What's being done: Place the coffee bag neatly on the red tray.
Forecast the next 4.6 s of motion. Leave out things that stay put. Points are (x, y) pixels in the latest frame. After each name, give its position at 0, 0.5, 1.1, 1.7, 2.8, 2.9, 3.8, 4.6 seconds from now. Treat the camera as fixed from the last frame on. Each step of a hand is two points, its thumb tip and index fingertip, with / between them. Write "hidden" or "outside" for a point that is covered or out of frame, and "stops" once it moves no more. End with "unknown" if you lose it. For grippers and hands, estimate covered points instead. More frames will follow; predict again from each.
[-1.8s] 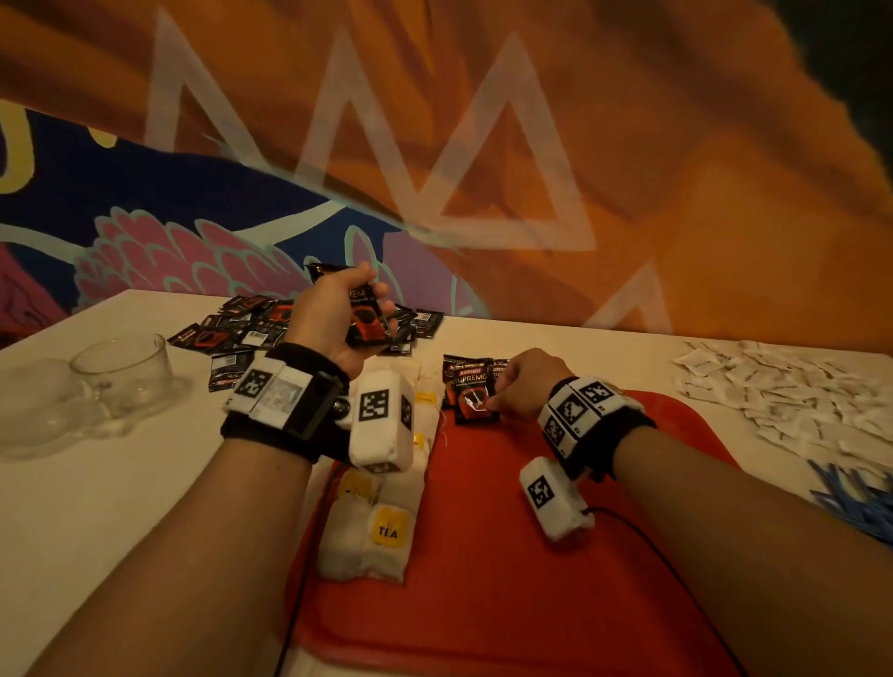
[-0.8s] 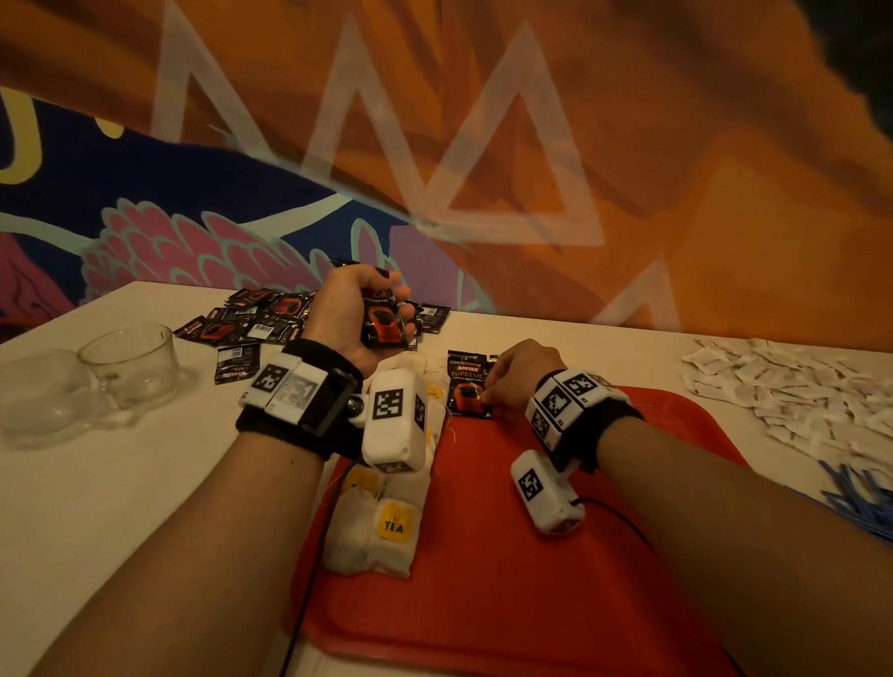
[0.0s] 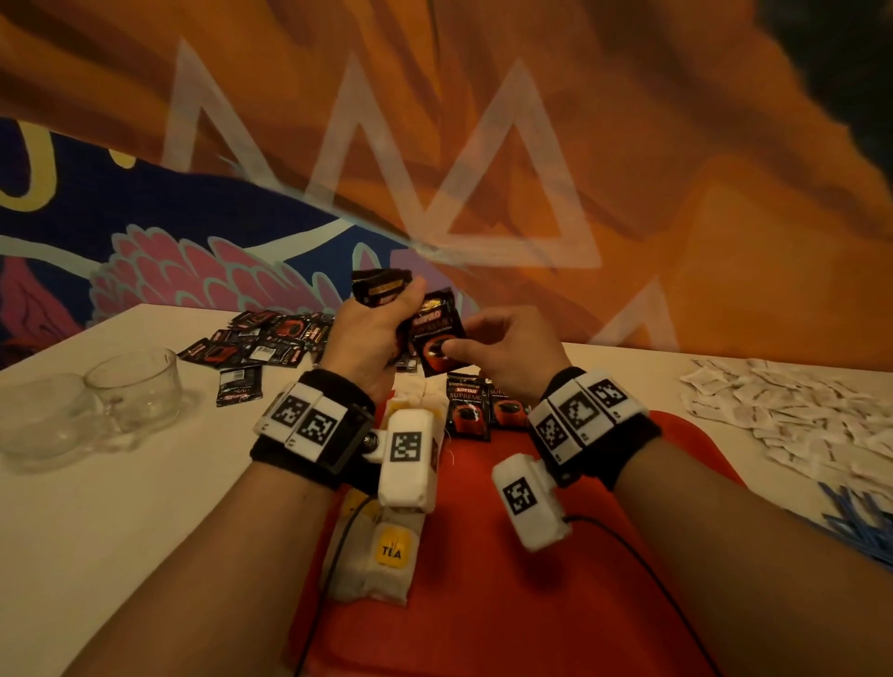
small stack of black coffee sachets: (382, 293) (405, 299) (378, 309) (382, 315) (396, 314) (390, 311) (395, 302) (378, 323)
black and red coffee sachet: (437, 332) (442, 366) (518, 404) (511, 417) stops
black and red coffee sachet: hidden hidden hidden hidden (428, 329) (428, 326) (439, 357) (469, 423)
left hand: (425, 288)/(426, 288) (454, 310)/(444, 306) (402, 299)/(403, 301) (409, 300)/(410, 303) (429, 303)/(426, 301) (437, 304)/(434, 301) (438, 307)/(435, 299) (390, 298)/(400, 293)
right hand: (442, 344)/(449, 337) (451, 368)/(451, 363) (528, 411)/(539, 405) (521, 424)/(532, 417) (477, 354)/(488, 359) (447, 344)/(457, 345) (448, 371)/(451, 369) (472, 424)/(491, 417)

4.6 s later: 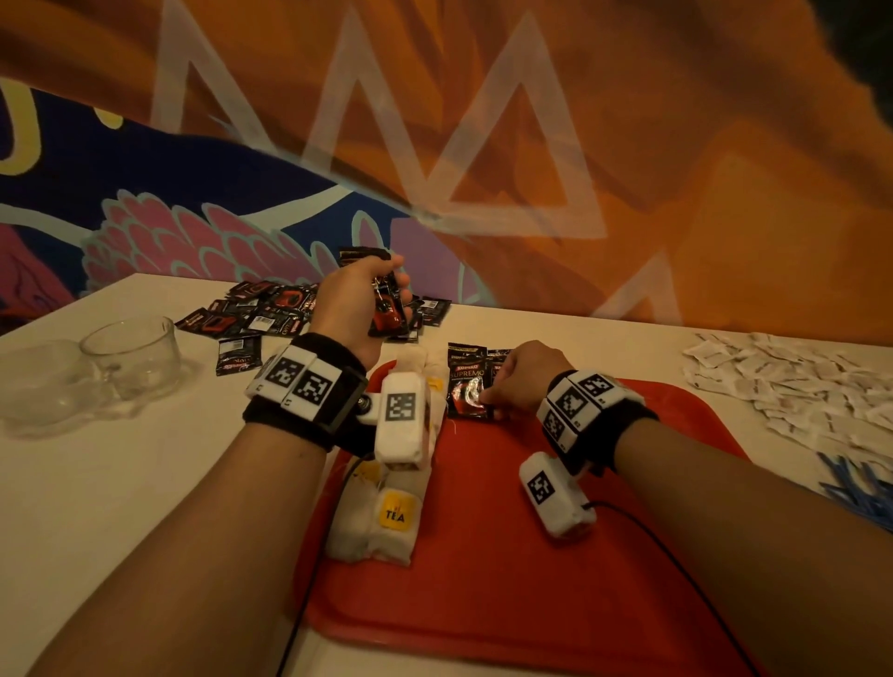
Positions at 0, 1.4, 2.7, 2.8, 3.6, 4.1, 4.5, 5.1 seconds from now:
small stack of black coffee sachets: (380, 290) (447, 278) (414, 289) (415, 290) hidden hidden hidden hidden
black and red coffee sachet: hidden (488, 321) (509, 396) stops
black and red coffee sachet: hidden hidden hidden hidden (445, 323) (470, 398) (468, 402) (465, 408)
left hand: (392, 264)/(402, 259) (492, 275)/(492, 279) (429, 253)/(438, 264) (431, 254)/(438, 264) (451, 270)/(462, 269) (405, 245)/(406, 255) (400, 245)/(400, 249) (405, 268)/(405, 267)
right hand: (474, 393)/(493, 387) (504, 333)/(511, 323) (516, 401)/(533, 399) (519, 402)/(535, 402) (455, 337)/(468, 334) (480, 404)/(490, 403) (472, 413)/(495, 406) (457, 376)/(480, 378)

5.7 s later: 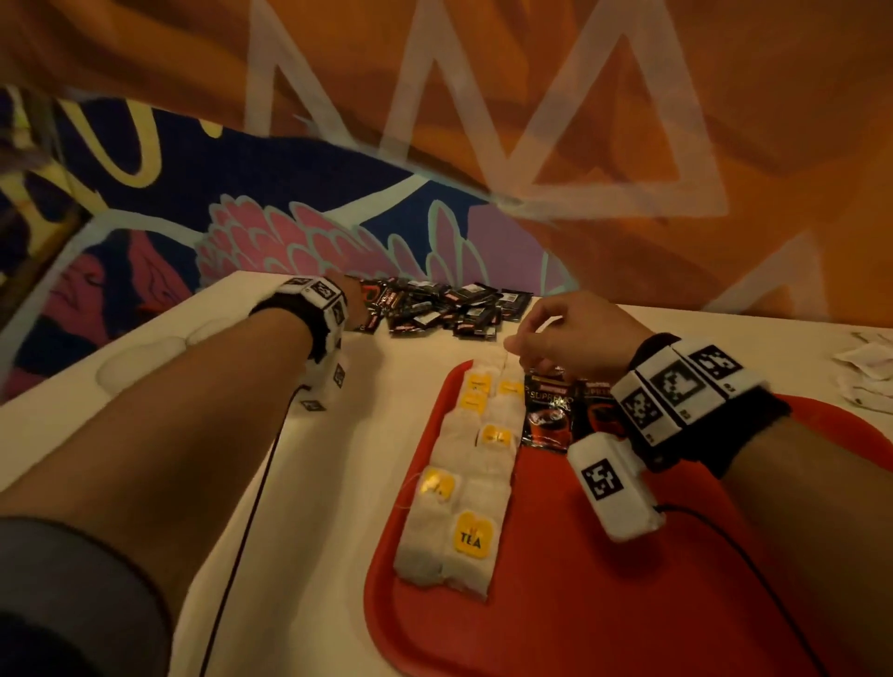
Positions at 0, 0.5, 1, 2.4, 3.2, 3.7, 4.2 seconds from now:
large bunch of black coffee sachets: (391, 310) (397, 313) (391, 379) (331, 427) (345, 430) (332, 456) (327, 466)
left hand: (371, 313)/(359, 307) (385, 329)/(371, 312) (367, 389)/(384, 370) (264, 482)/(311, 397) (316, 437)/(322, 418) (332, 447)/(315, 422) (312, 444)/(307, 417)
right hand: (500, 337)/(515, 343) (510, 327)/(520, 334) (447, 356)/(462, 364) (350, 436)/(354, 382) (345, 417)/(346, 395) (317, 429)/(342, 412) (308, 427)/(327, 402)

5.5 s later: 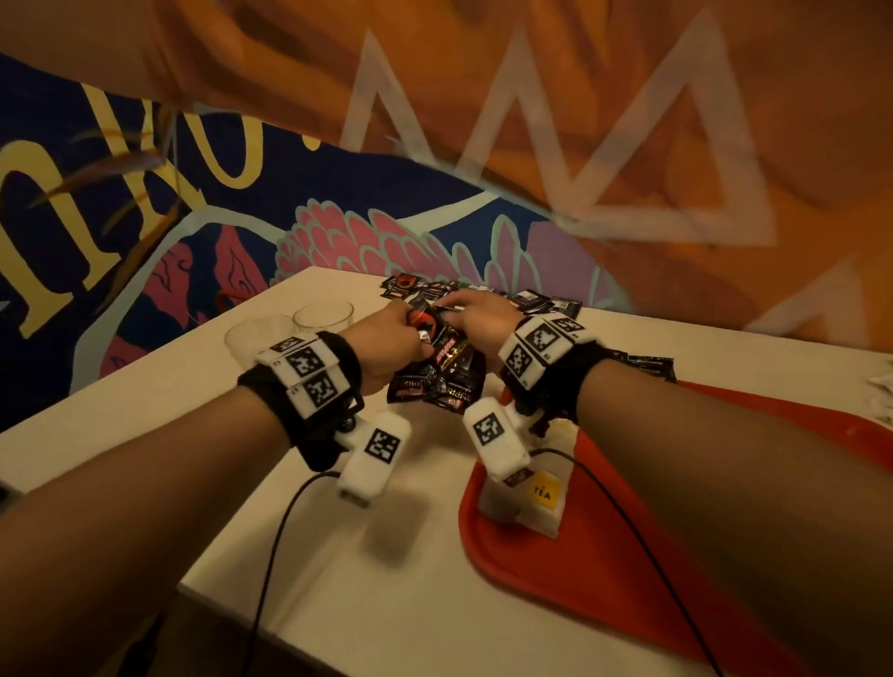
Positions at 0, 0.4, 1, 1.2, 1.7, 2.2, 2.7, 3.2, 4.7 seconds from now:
large bunch of black coffee sachets: (441, 357) (501, 314) (533, 291) (542, 297) (565, 331) (590, 352) (613, 359) (617, 333) (605, 351)
left hand: (429, 353)/(432, 322) (500, 296)/(467, 257) (533, 268)/(555, 251) (549, 283)/(567, 281) (593, 328)/(601, 314) (595, 315)/(632, 316) (583, 281)/(656, 310) (647, 340)/(661, 318) (588, 294)/(630, 309)
right hand: (439, 315)/(430, 306) (508, 297)/(506, 269) (602, 239)/(570, 241) (585, 286)/(600, 222) (541, 409)/(550, 260) (568, 402)/(567, 308) (589, 408)/(585, 311) (583, 407)/(603, 275) (596, 413)/(592, 295)

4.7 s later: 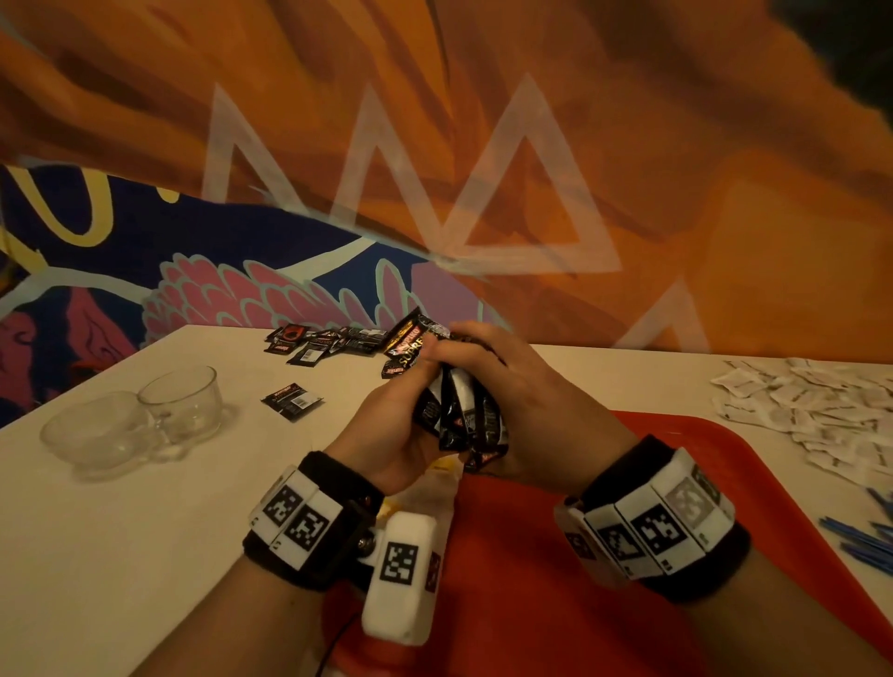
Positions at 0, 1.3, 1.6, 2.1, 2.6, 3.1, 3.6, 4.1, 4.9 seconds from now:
large bunch of black coffee sachets: (456, 399) (458, 411) (460, 412) (485, 402) (484, 385) (462, 402) (472, 410) (461, 403) (393, 377)
left hand: (435, 344)/(479, 353) (465, 398)/(487, 374) (475, 357)/(512, 352) (484, 355)/(515, 360) (465, 352)/(507, 346) (480, 377)/(513, 366) (476, 366)/(513, 357) (485, 377)/(507, 363) (433, 363)/(420, 322)
right hand: (456, 464)/(429, 347) (447, 465)/(422, 347) (427, 512)/(418, 331) (445, 494)/(442, 364) (461, 438)/(445, 338) (436, 496)/(430, 316) (447, 473)/(427, 363) (440, 465)/(435, 309) (497, 362)/(508, 348)

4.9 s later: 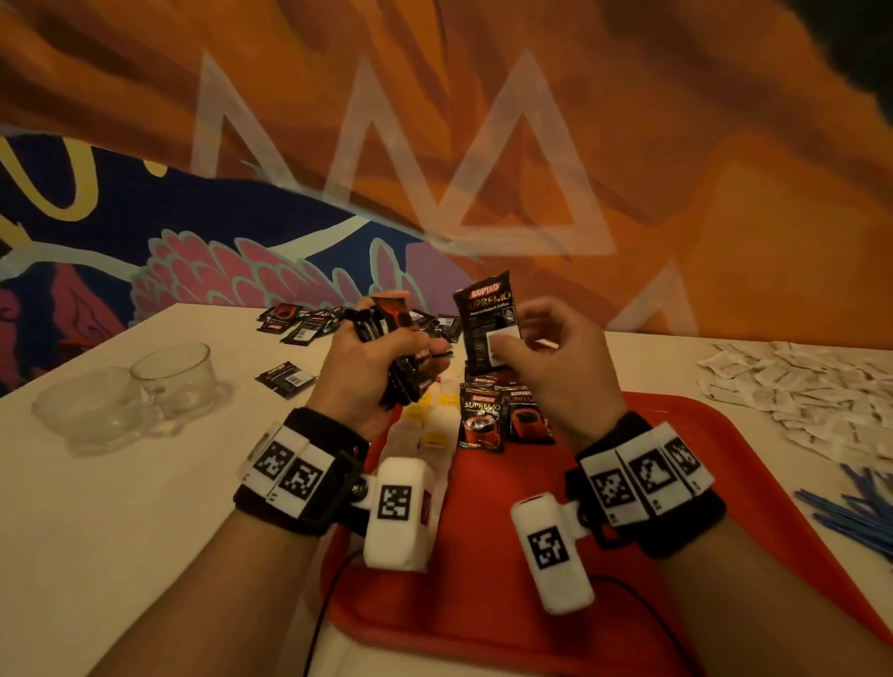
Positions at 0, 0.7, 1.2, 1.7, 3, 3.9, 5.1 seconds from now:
large bunch of black coffee sachets: (389, 352) (410, 357) (401, 365) (387, 377) (405, 384) (400, 383) (377, 376)
black and red coffee sachet: (488, 325) (444, 368) (438, 374) (541, 411) (526, 438) stops
black and red coffee sachet: hidden hidden hidden hidden hidden (487, 351) (496, 408)
left hand: (429, 338)/(416, 298) (436, 322)/(432, 295) (426, 329)/(429, 306) (401, 328)/(399, 325) (416, 366)/(446, 343) (418, 367)/(425, 309) (402, 322)/(399, 325)
right hand: (493, 338)/(503, 324) (453, 349)/(447, 345) (452, 381)/(454, 364) (559, 416)/(565, 414) (516, 363)/(533, 363) (506, 353)/(511, 331) (505, 405)/(515, 407)

